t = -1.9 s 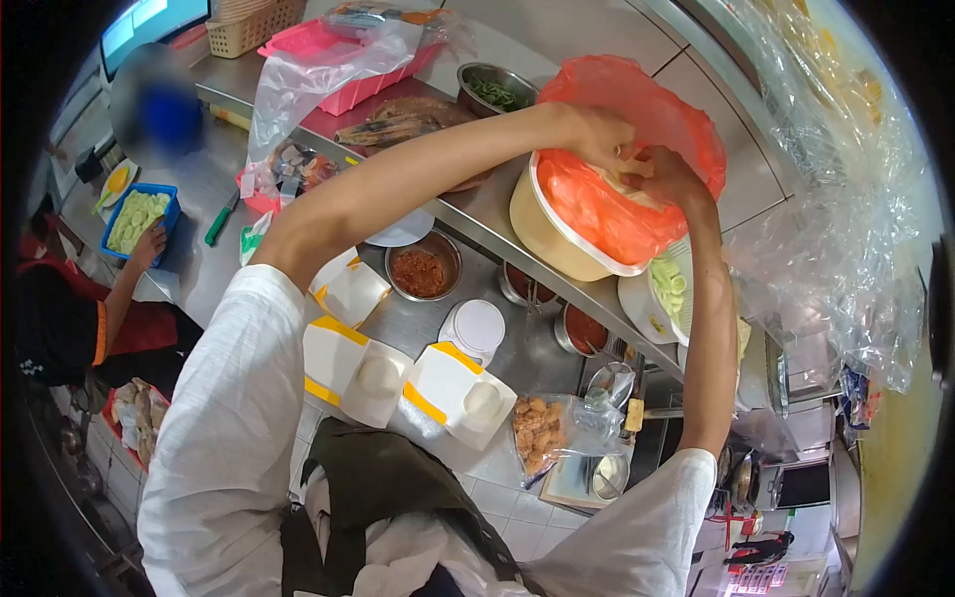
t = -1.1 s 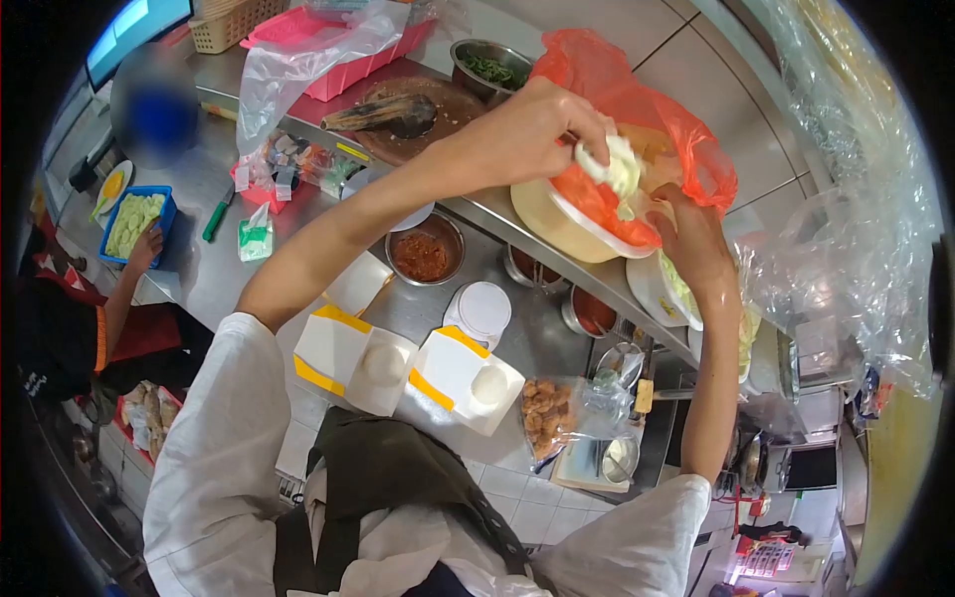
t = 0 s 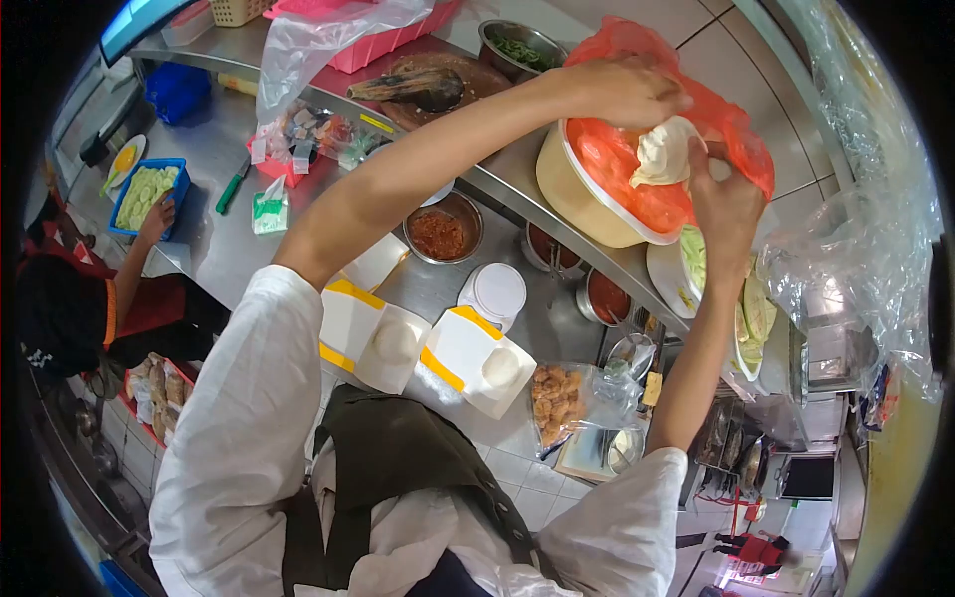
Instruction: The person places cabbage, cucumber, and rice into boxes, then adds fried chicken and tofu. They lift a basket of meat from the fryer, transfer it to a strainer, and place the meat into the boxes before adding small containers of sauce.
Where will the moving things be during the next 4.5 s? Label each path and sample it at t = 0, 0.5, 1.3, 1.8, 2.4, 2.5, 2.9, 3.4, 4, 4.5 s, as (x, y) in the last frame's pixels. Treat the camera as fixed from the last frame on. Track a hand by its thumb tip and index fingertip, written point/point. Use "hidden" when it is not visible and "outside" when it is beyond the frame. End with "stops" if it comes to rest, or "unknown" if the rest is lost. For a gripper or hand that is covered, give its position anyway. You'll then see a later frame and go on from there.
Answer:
pale cabbage leaf: (666, 151) (664, 267) (501, 368) (509, 350) (507, 364) stops
pale cabbage leaf: (593, 135) (530, 177) (381, 319) (393, 308) stops
handful of cucumber slices: hidden hidden hidden hidden hidden hidden hidden (758, 346) (541, 425) (540, 389)
left hand: (673, 116)/(673, 98) (473, 182)/(487, 155) (381, 317)/(383, 309) (393, 322)/(390, 311) (537, 299)/(545, 290) (628, 312)/(646, 311) (678, 237)/(687, 238) (714, 224)/(716, 215) (547, 421)/(550, 412) (513, 362)/(513, 355)
right hand: (698, 138)/(711, 140) (651, 297)/(660, 269) (517, 357)/(518, 352) (503, 358)/(508, 358) (724, 278)/(724, 271) (699, 250)/(705, 238) (703, 250)/(704, 234) (757, 360)/(762, 353) (555, 426)/(554, 412) (549, 392)/(553, 382)

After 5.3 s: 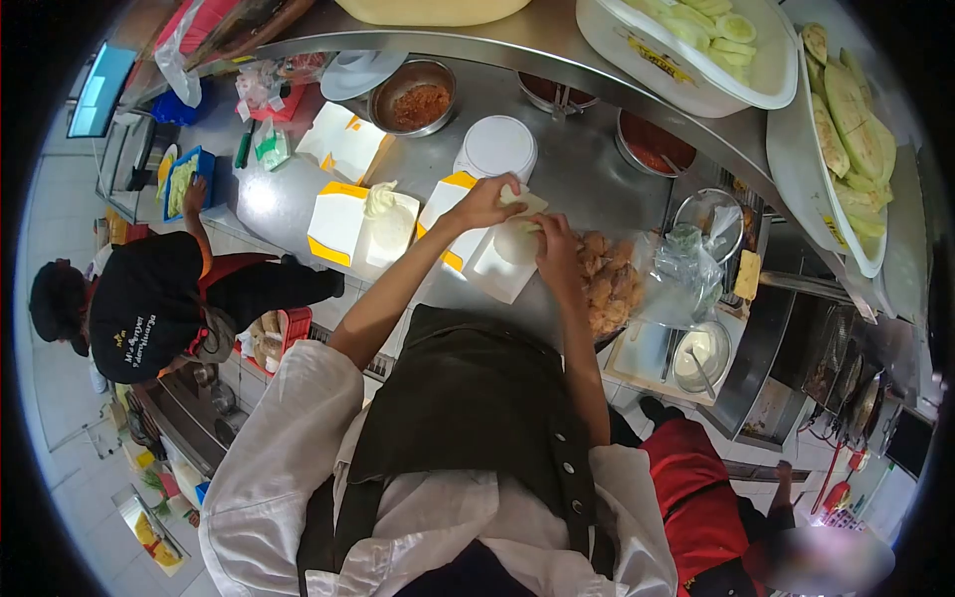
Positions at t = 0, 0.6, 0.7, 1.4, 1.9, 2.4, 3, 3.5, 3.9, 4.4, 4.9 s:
left hand: (514, 211)/(522, 187) (508, 208)/(525, 208) (506, 209)/(525, 208) (506, 212)/(510, 206) (509, 210)/(516, 196) (534, 133)/(563, 99) outside unknown
right hand: (539, 236)/(534, 220) (535, 247)/(530, 231) (530, 245)/(525, 227) (540, 226)/(538, 209) (538, 218)/(545, 201) (666, 30)/outside (671, 27)/outside outside unknown

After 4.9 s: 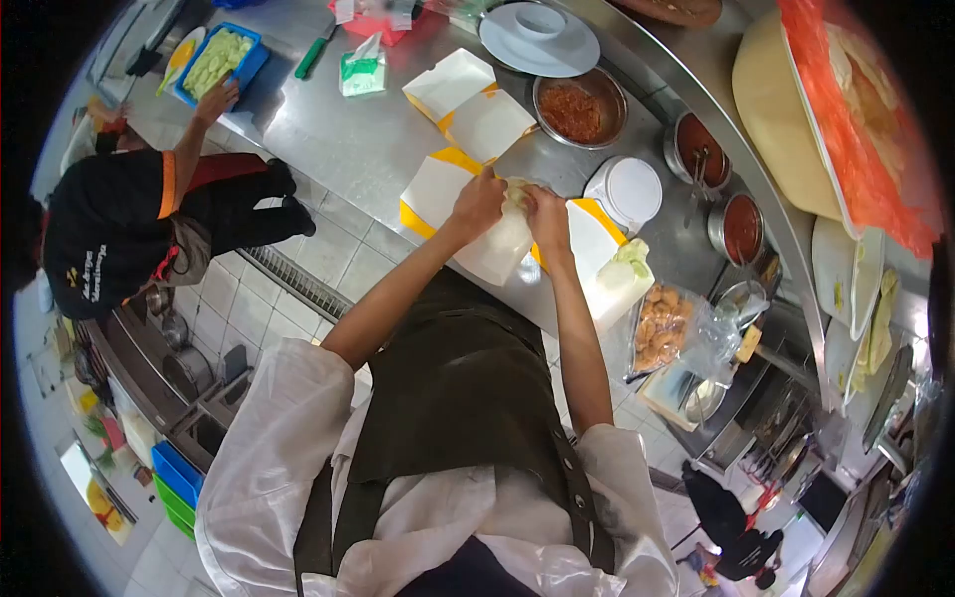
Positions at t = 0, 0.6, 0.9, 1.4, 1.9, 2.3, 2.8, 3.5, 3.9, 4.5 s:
left hand: (497, 197)/(498, 195) (502, 193)/(517, 179) (515, 211)/(530, 188) (585, 415)/(589, 402) (649, 425)/(640, 417) (686, 406)/(679, 409) (685, 396)/(682, 399) (698, 369)/(702, 375) (705, 366)/(705, 370) (713, 363)/(712, 359)
right hand: (529, 201)/(526, 190) (527, 207)/(527, 208) (556, 332)/(554, 331) (562, 441)/(556, 439) (628, 478)/(631, 475) (650, 485)/(649, 480) (742, 369)/(745, 363) (741, 354)/(746, 349) (766, 351)/(769, 343) (778, 326)/(778, 323)

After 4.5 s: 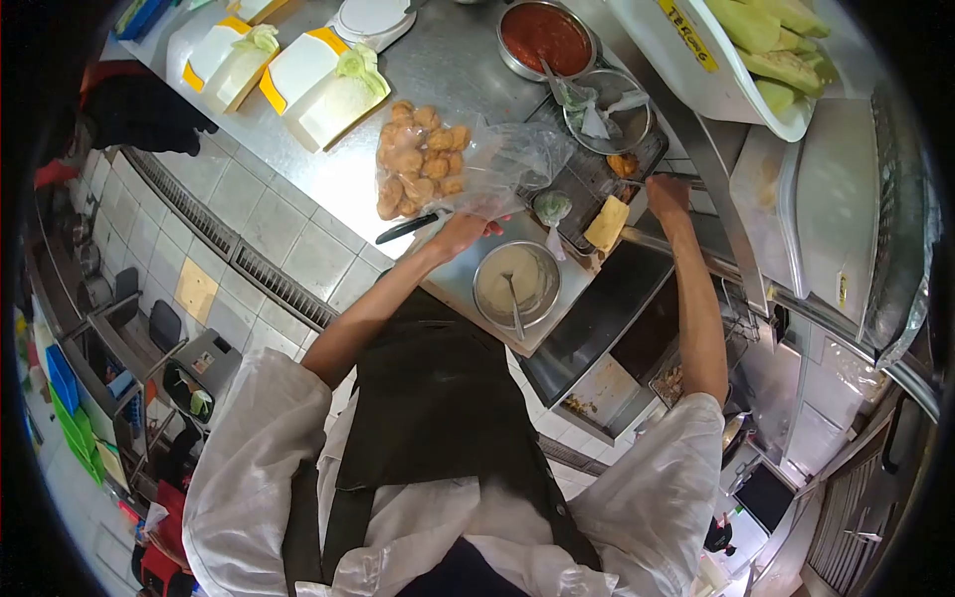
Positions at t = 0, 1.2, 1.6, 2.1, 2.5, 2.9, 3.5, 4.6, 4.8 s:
metal tongs: (633, 184) (577, 162) (274, 44) (202, 60) (197, 64) (216, 61) hidden hidden hidden
fried chicken piece: hidden (546, 79) (271, 19) (210, 80) (211, 82) (231, 91) stops
left hand: (496, 201)/(507, 206) (347, 247)/(358, 230) (179, 166)/(185, 156) (163, 190)/(162, 186) (221, 306)/(215, 308) (195, 253)/(188, 255) (247, 241)/(248, 233) (360, 433)/(359, 422) (381, 440)/(380, 432)
right hand: (655, 192)/(656, 190) (605, 212)/(601, 206) (296, 52)/(300, 42) (221, 38)/(213, 37) (215, 39)/(207, 40) (230, 41)/(221, 45) (486, 187)/(514, 181) (241, 312)/(231, 291) (302, 365)/(298, 350)

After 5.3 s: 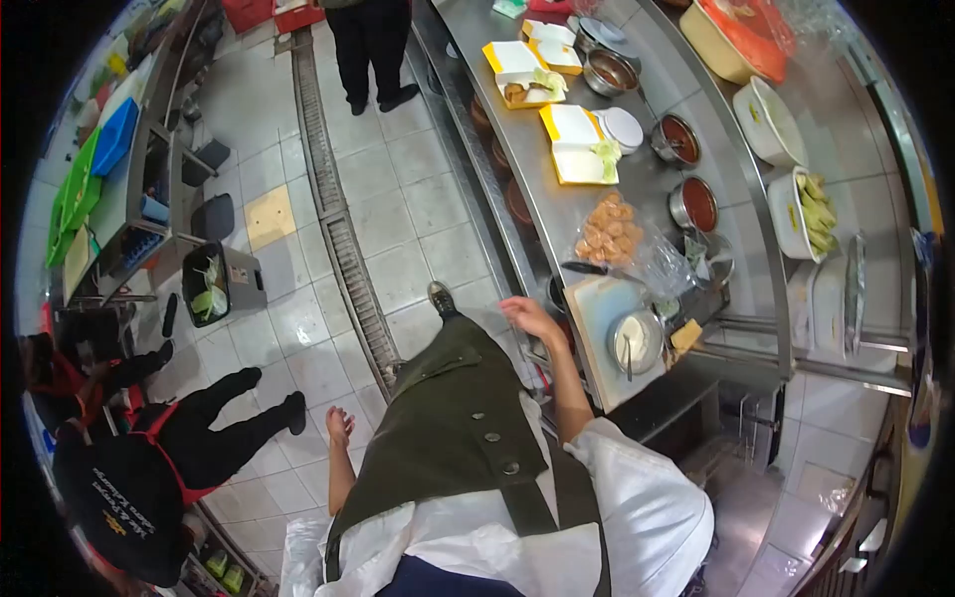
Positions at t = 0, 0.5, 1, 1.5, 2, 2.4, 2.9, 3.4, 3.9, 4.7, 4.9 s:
left hand: (339, 406)/(336, 404) (351, 372)/(337, 368) (347, 417)/(343, 430) (191, 443)/(197, 438) (144, 499)/(142, 489) (98, 535)/(99, 525) (192, 446)/(195, 447) (153, 477)/(155, 484) (177, 459)/(180, 467) (153, 471)/(159, 469) (151, 456)/(158, 451)
right hand: (508, 312)/(497, 307) (551, 158)/(552, 150) (308, 164)/(300, 145) (186, 310)/(193, 303) (171, 446)/(189, 451) (174, 395)/(182, 392) (141, 371)/(145, 372) (80, 468)/(81, 468) unknown

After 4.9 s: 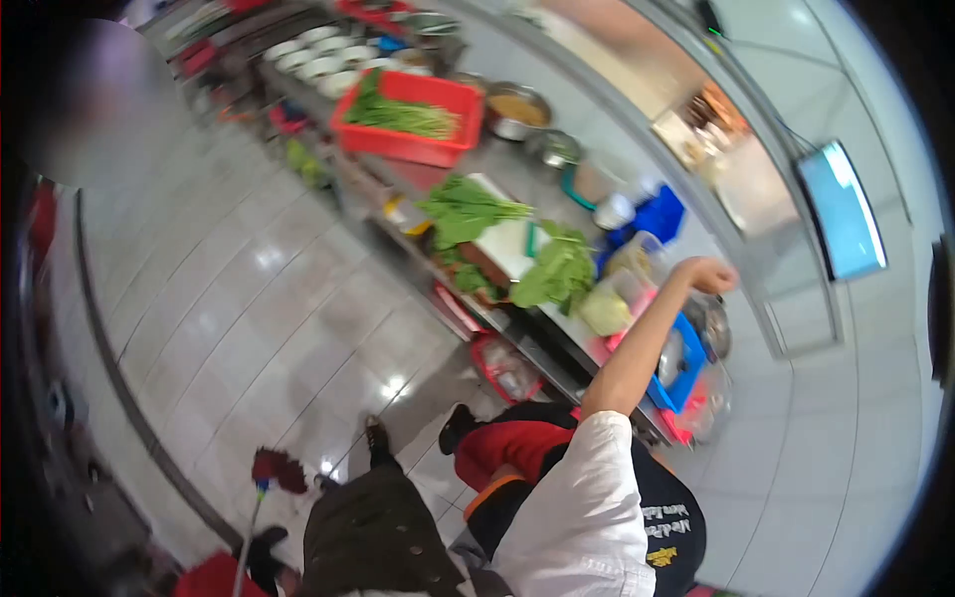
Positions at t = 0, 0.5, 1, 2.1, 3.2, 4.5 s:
left hand: (269, 529)/(269, 530) (236, 574)/(225, 561) unknown
right hand: (730, 276)/(729, 277) (204, 419)/(209, 414) (263, 586)/(270, 583) outside/(181, 590) outside unknown

